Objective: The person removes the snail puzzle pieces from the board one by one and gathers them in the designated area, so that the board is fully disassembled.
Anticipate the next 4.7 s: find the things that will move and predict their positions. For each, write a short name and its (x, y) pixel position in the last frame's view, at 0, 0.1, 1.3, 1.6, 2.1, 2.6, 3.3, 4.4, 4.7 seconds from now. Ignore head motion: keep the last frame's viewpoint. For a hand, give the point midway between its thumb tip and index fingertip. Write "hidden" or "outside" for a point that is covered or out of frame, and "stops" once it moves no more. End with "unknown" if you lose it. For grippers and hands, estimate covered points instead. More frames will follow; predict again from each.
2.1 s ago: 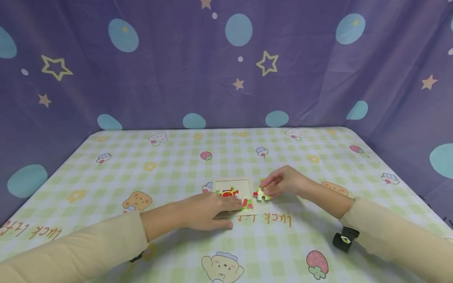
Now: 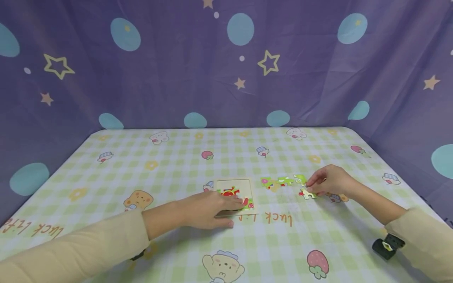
left hand: (234, 215) (234, 215) (234, 216) (234, 216) (231, 218) (231, 219) (220, 222) (221, 219) (221, 217)
right hand: (302, 190) (302, 190) (272, 180) (248, 183) (228, 191) stops

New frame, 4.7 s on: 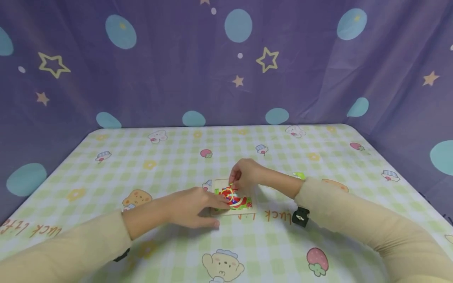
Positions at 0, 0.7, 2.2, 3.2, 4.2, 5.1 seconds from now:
red, yellow and blue shell puzzle piece: (232, 191) (235, 189) (287, 193) stops
right hand: (227, 187) (229, 187) (281, 188) (282, 189) (262, 184) (220, 192)

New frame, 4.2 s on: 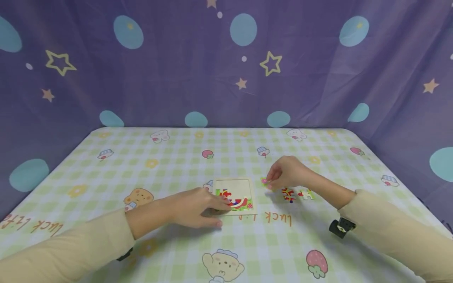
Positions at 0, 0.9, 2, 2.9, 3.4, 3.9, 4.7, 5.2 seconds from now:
green-edged red puzzle piece: (223, 193) (224, 194) (225, 193) (224, 193) (242, 186) (262, 188) (271, 197) (272, 197)
right hand: (264, 185) (221, 193) (219, 191) (219, 189) (237, 183) (257, 184) (266, 193) (266, 193)

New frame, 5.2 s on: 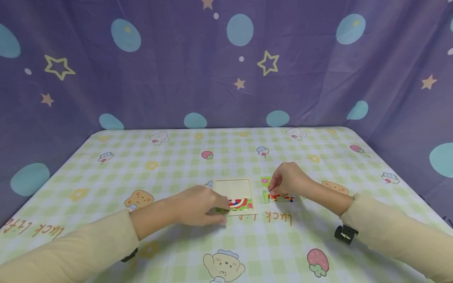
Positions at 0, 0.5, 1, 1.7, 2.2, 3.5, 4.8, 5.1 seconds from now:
mushroom corner puzzle piece: (246, 204) (246, 204) (246, 204) (247, 203) (247, 203) (248, 203) (301, 205) (311, 206)
right hand: (266, 193) (266, 185) (252, 188) (242, 200) (241, 201) (242, 197) (295, 201) (304, 202)

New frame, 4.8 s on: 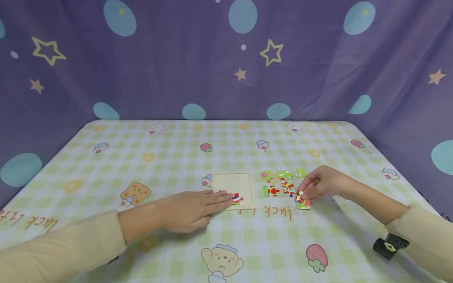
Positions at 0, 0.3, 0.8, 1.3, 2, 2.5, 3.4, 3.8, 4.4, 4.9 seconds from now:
mushroom corner puzzle piece: (302, 201) (312, 203) (313, 203) (313, 204) stops
right hand: (296, 197) (304, 198) (306, 199) (306, 197) (274, 184) (241, 195) (233, 199) stops

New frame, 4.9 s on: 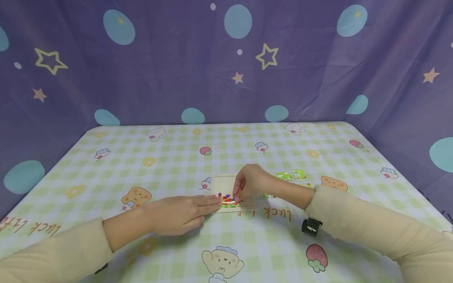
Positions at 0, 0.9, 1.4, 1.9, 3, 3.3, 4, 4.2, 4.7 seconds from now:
red, white and blue striped puzzle piece: (230, 200) (231, 200) (236, 197) (252, 198) (293, 205) stops
right hand: (231, 198) (230, 199) (235, 195) (251, 196) (289, 204) (290, 203) (285, 196) (274, 195) (239, 196)

